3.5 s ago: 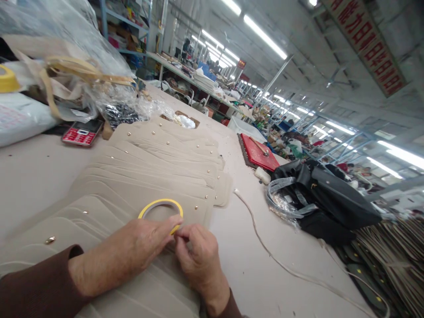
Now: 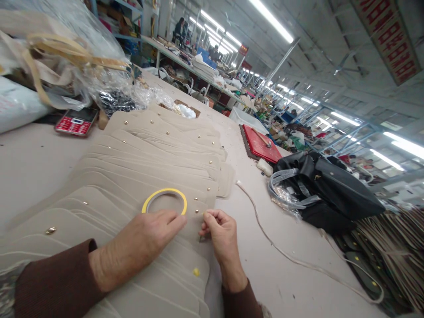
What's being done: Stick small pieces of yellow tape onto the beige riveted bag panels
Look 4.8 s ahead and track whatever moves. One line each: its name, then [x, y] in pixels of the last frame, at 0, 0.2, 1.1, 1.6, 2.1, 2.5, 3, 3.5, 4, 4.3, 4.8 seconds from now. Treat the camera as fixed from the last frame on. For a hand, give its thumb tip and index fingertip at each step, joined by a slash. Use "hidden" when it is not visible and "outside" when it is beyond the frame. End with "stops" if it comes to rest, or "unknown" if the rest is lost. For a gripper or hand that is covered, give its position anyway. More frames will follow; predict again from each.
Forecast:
yellow tape roll: [164, 207] [163, 204] [162, 207] [156, 191] [160, 200] [163, 208] [160, 209] [158, 207] [160, 206] [158, 207] [162, 204]
left hand: [170, 222]/[177, 234] [165, 222]/[174, 232] [165, 222]/[172, 233] [162, 206]/[167, 215] unknown
right hand: [201, 210]/[201, 217] [197, 212]/[195, 216] [198, 211]/[192, 215] [201, 212]/[196, 214] [199, 217]/[194, 214] [186, 225]/[177, 228] [187, 227]/[180, 230] [190, 224]/[190, 230] [189, 227]/[185, 235] [192, 229]/[189, 234] [189, 229]/[184, 239]

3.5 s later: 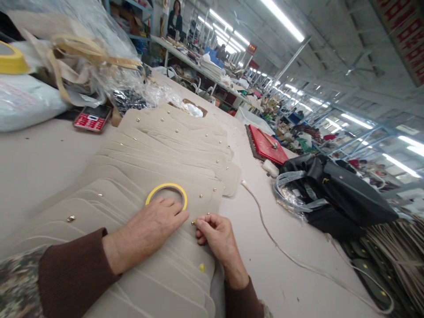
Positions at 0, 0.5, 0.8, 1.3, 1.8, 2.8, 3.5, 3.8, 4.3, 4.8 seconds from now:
left hand: [172, 218]/[175, 226] [170, 222]/[176, 229] [174, 219]/[178, 226] [175, 216]/[180, 226] [184, 220]/[194, 217] [171, 214]/[179, 222] [173, 217]/[181, 223] [176, 209]/[181, 218] [186, 218]/[199, 204] [183, 210]/[187, 223]
right hand: [197, 221]/[196, 226] [196, 224]/[191, 231] [198, 226]/[195, 231] [195, 226]/[190, 235] [195, 222]/[186, 223] [202, 202]/[199, 207] [202, 206]/[197, 208] [198, 210]/[194, 213] [197, 216]/[190, 213] [199, 216]/[190, 217]

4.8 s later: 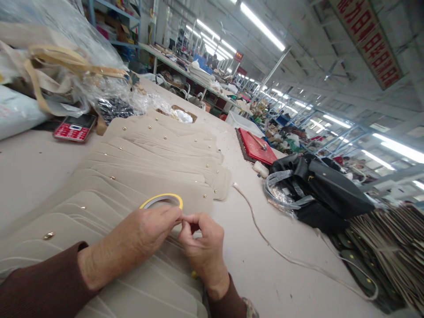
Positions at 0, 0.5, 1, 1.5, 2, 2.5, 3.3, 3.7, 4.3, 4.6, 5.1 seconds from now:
yellow tape roll: [160, 211] [158, 199] [160, 204] [161, 207] [167, 212] [167, 211] [164, 203] [163, 203] [164, 199] [166, 207] [162, 207]
left hand: [173, 217]/[176, 229] [166, 213]/[171, 221] [167, 219]/[172, 227] [175, 221]/[175, 231] [177, 226]/[196, 213] [177, 221]/[178, 234] [168, 220]/[174, 228] [167, 222]/[174, 227] [170, 214]/[176, 222] [176, 220]/[193, 210] [174, 215]/[176, 227]
right hand: [189, 222]/[180, 224] [203, 220]/[201, 225] [202, 219]/[203, 219] [200, 221]/[195, 226] [194, 226]/[187, 222] [194, 228]/[186, 231] [200, 207]/[199, 212] [201, 207]/[203, 208] [194, 221]/[191, 227] [192, 219]/[186, 214] [189, 223]/[180, 225]

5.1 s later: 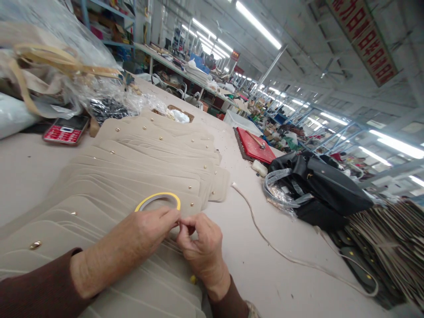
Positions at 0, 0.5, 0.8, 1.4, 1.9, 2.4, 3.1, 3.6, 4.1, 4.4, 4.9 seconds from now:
yellow tape roll: [158, 210] [158, 199] [157, 197] [157, 198] [159, 204] [161, 207] [162, 208] [156, 202] [154, 206] [155, 212] [155, 211]
left hand: [170, 218]/[173, 230] [165, 213]/[170, 221] [165, 214]/[170, 219] [164, 214]/[168, 220] [165, 217]/[170, 227] [174, 218]/[186, 206] [169, 220]/[172, 233] [161, 218]/[167, 225] [157, 224]/[164, 234] [158, 230]/[163, 242] [157, 231]/[163, 241]
right hand: [186, 225]/[176, 228] [195, 203]/[193, 206] [192, 201]/[189, 205] [194, 204]/[190, 208] [191, 200]/[186, 199] [183, 218]/[175, 216] [191, 209]/[190, 214] [189, 197]/[189, 197] [193, 215]/[196, 222] [187, 229]/[186, 236] [188, 228]/[183, 234]

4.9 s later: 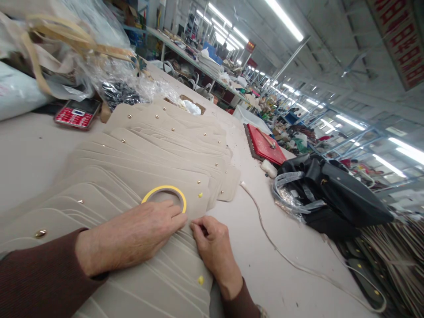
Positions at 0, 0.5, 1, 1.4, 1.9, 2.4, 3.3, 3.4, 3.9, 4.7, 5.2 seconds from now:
yellow tape roll: [164, 205] [163, 203] [162, 201] [158, 173] [161, 188] [167, 197] [175, 203] [172, 201] stops
left hand: [165, 225]/[171, 236] [165, 223]/[172, 233] [164, 222]/[169, 233] [165, 192]/[173, 198] [164, 205]/[167, 215] [179, 210]/[197, 198] [183, 217]/[183, 230] [180, 215]/[181, 228] [174, 219]/[180, 227] [173, 217]/[177, 225] [182, 214]/[197, 206]
right hand: [196, 225]/[190, 230] [199, 223]/[195, 226] [195, 226]/[191, 232] [190, 233]/[184, 235] [202, 207]/[203, 205] [201, 213]/[195, 209] [199, 210]/[198, 215] [201, 211]/[202, 217] [197, 217]/[193, 223] [195, 218]/[191, 224] [198, 217]/[191, 213]

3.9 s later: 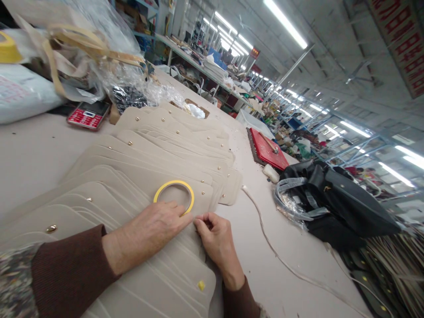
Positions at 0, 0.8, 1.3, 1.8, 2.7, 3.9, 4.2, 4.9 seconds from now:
yellow tape roll: [174, 199] [172, 198] [172, 201] [172, 202] [169, 194] [169, 187] [172, 198] [170, 196]
left hand: [175, 220]/[181, 228] [175, 218]/[179, 227] [184, 216]/[199, 208] [179, 217]/[181, 228] [174, 211]/[179, 221] [177, 205]/[187, 207] [183, 214]/[199, 204] [181, 207]/[182, 218]
right hand: [198, 220]/[194, 225] [196, 220]/[192, 227] [199, 220]/[193, 215] [198, 223]/[189, 226] [202, 202]/[201, 208] [196, 219]/[192, 224] [195, 213]/[188, 209] [191, 209]/[188, 212]

